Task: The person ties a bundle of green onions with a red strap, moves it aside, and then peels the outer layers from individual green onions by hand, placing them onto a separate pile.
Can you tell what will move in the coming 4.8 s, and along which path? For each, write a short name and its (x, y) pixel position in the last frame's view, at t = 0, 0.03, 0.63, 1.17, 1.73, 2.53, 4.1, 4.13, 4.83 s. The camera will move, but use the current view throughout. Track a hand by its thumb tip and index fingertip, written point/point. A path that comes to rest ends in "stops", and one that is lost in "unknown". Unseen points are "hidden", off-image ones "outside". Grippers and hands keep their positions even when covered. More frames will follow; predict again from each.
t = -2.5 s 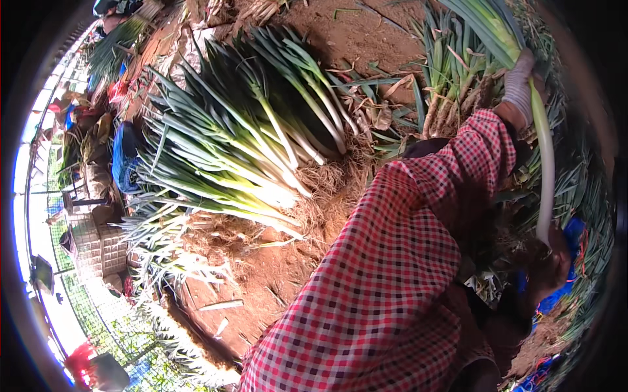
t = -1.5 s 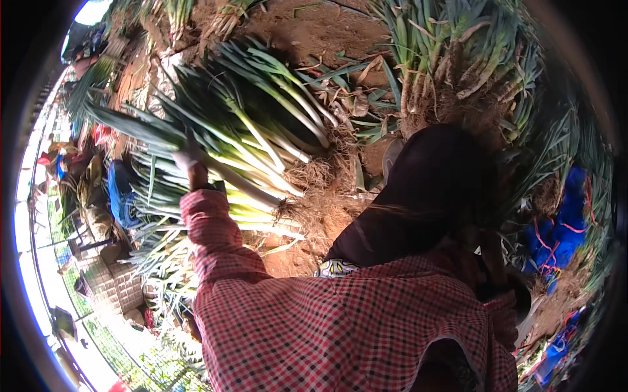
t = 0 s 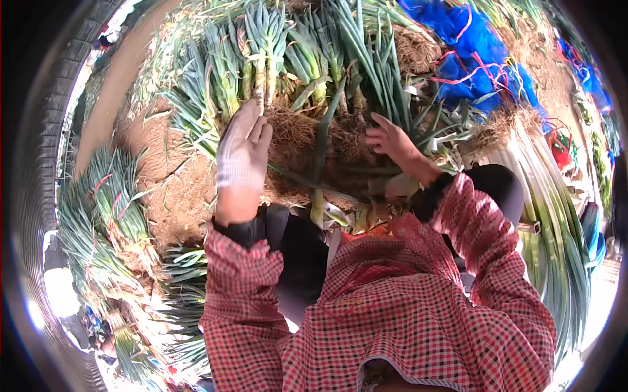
large thick green onion: (228, 90) (228, 90) (228, 90) (228, 90) (222, 112) (164, 157) (240, 136) (242, 133) (188, 197)
slender green onion: (314, 78) (314, 78) (325, 80) (258, 79) (224, 84) (260, 138) stops
left hand: (243, 114)/(248, 105) (246, 106)/(251, 102) (247, 117)/(253, 114) (208, 150)/(208, 144) (224, 117)/(226, 118) (139, 170)/(150, 143) (216, 111)/(223, 104) (213, 112)/(220, 105) (157, 191)/(166, 192)
right hand: (375, 134)/(371, 118) (371, 127)/(367, 111) (330, 109)/(335, 105) (256, 98)/(271, 84) (262, 116)/(264, 90) (287, 165)/(276, 153) (245, 140)/(249, 134) (241, 143)/(245, 132) (422, 175)/(418, 173)

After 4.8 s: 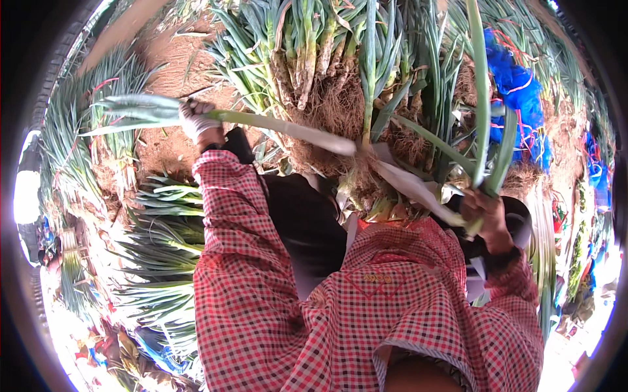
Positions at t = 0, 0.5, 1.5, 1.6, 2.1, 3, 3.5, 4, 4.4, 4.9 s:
large thick green onion: (231, 117) (279, 64) (329, 65) (326, 61) (262, 60) (295, 64) (252, 75) (221, 95) (242, 82) (224, 88)
left hand: (180, 101)/(189, 106) (213, 60)/(246, 47) (321, 35)/(327, 23) (318, 32)/(320, 19) (234, 44)/(240, 32) (284, 29)/(276, 27) (209, 48)/(221, 47) (172, 88)/(172, 100) (188, 66)/(200, 67) (162, 85)/(186, 78)
right hand: (477, 189)/(471, 187) (429, 102)/(425, 94) (342, 73)/(356, 39) (347, 77)/(363, 40) (439, 147)/(452, 134) (369, 107)/(375, 101) (440, 164)/(442, 162) (480, 173)/(480, 170) (388, 130)/(390, 113) (460, 139)/(458, 117)

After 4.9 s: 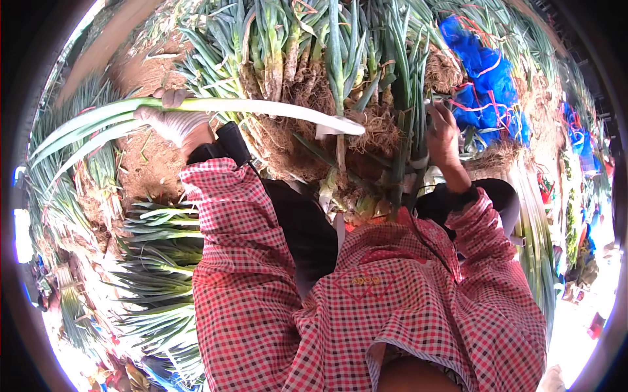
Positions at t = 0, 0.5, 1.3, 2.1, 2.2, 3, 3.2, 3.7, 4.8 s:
large thick green onion: (194, 104) (224, 81) (233, 77) (211, 88) (210, 89) (224, 85) (226, 84) (219, 95) (333, 41)
left hand: (135, 107)/(158, 98) (162, 78)/(200, 62) (208, 50)/(214, 50) (162, 81)/(185, 54) (158, 87)/(182, 59) (160, 74)/(192, 62) (163, 73)/(194, 62) (149, 91)/(172, 74) (296, 43)/(309, 33)
right hand: (435, 125)/(430, 104) (358, 132)/(361, 119) (352, 139)/(359, 138) (357, 148)/(349, 150) (355, 157)/(349, 152) (375, 139)/(367, 132) (369, 139)/(370, 130) (371, 161)/(361, 169) (419, 38)/(391, 31)

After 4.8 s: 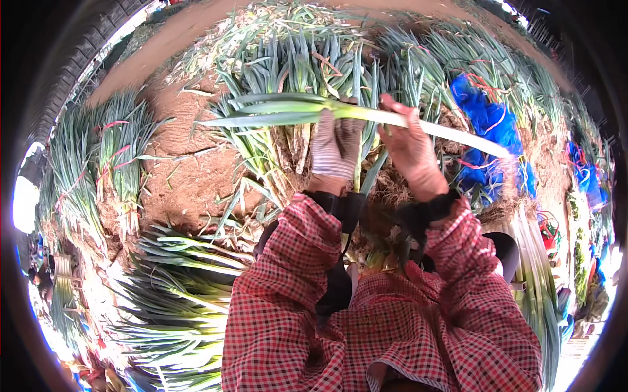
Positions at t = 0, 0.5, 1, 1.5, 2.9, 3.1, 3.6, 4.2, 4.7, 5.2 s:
large thick green onion: (353, 112) (554, 119) (555, 234) (542, 281) (542, 279) (542, 279) hidden hidden hidden hidden
slender green onion: (362, 142) (362, 142) (362, 142) (362, 142) (362, 142) (362, 142) (362, 142) (350, 165) (313, 152) (299, 137)
left hand: (324, 111)/(334, 102) (351, 109)/(360, 102) (391, 139)/(389, 136) (518, 191)/(520, 182) (514, 227)/(513, 222) (524, 230)/(529, 213) (314, 106)/(308, 107) (312, 121)/(317, 122) (318, 129)/(315, 131) (284, 116)/(311, 119)
right hand: (423, 109)/(400, 103) (582, 119)/(577, 111) unknown

